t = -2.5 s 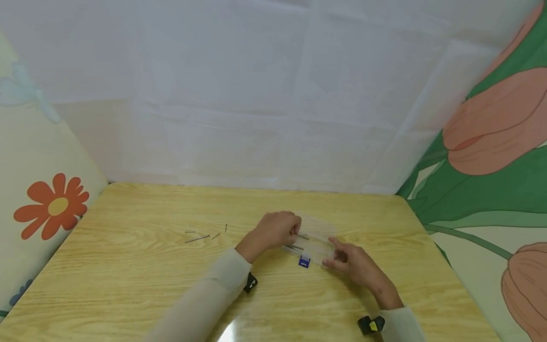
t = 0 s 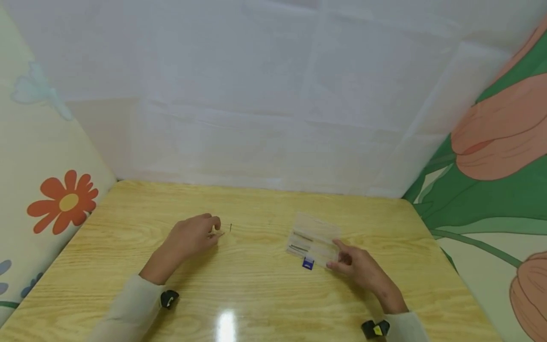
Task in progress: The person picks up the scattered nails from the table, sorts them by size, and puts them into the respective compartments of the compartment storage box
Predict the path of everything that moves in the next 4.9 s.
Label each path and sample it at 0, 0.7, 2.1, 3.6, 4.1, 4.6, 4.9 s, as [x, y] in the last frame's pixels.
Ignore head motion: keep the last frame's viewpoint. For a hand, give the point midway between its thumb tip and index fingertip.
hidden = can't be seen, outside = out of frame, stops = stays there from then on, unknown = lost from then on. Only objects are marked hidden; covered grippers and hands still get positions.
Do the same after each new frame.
long nail: [209, 236] [204, 237] [204, 239] [228, 239] [250, 241] [275, 238] [286, 236]
left hand: [207, 233] [189, 241] [180, 244] [207, 244] [231, 243] [256, 239] [266, 238]

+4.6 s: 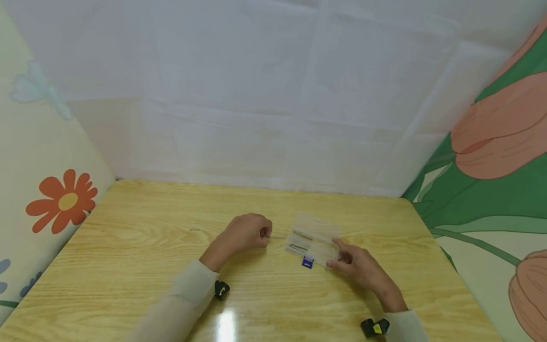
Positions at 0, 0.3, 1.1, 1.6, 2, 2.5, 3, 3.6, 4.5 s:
long nail: [274, 237] [286, 235] [301, 236] [302, 237] hidden hidden hidden hidden hidden
left hand: [256, 239] [265, 237] [281, 235] [284, 233] [272, 232] [244, 230] [213, 230] [190, 226] [179, 233]

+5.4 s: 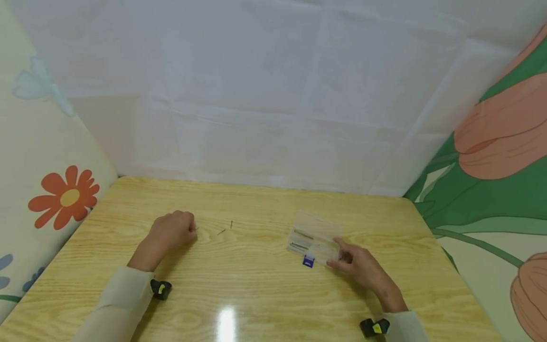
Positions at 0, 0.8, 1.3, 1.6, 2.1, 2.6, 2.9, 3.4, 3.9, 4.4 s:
short nail: hidden [206, 232] [226, 233] hidden hidden hidden hidden [325, 252] stops
left hand: [178, 233] [189, 234] [213, 234] [228, 234] [258, 238] [290, 245] [305, 248] [314, 251] [307, 248] [281, 241]

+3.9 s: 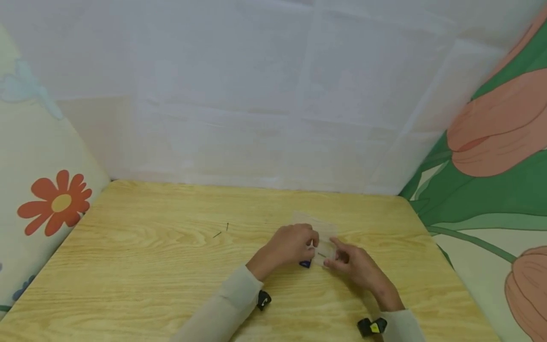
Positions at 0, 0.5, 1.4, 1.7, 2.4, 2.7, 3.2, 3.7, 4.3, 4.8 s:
left hand: [304, 249] [278, 242] [245, 239] [232, 240] [209, 234] [208, 235] [204, 238] [201, 240] [200, 241] [205, 241]

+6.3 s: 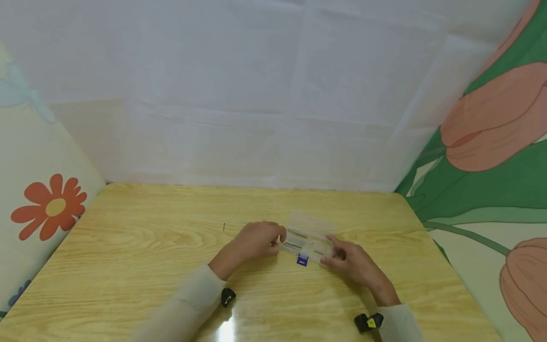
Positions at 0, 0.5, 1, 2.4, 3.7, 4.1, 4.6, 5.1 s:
short dark nail: [224, 227] [224, 227] [224, 227] hidden hidden [212, 231] hidden hidden
left hand: [269, 244] [293, 246] [310, 250] [254, 235] [208, 231] [203, 233] stops

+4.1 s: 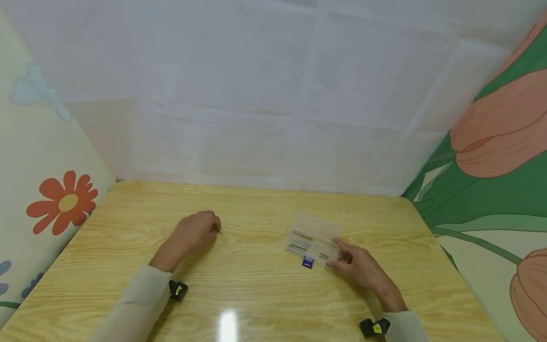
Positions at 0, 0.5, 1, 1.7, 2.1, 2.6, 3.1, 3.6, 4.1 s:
left hand: [209, 232] [209, 236] [206, 233] [229, 241] [254, 244] [287, 248] [305, 252] [312, 256] [312, 248]

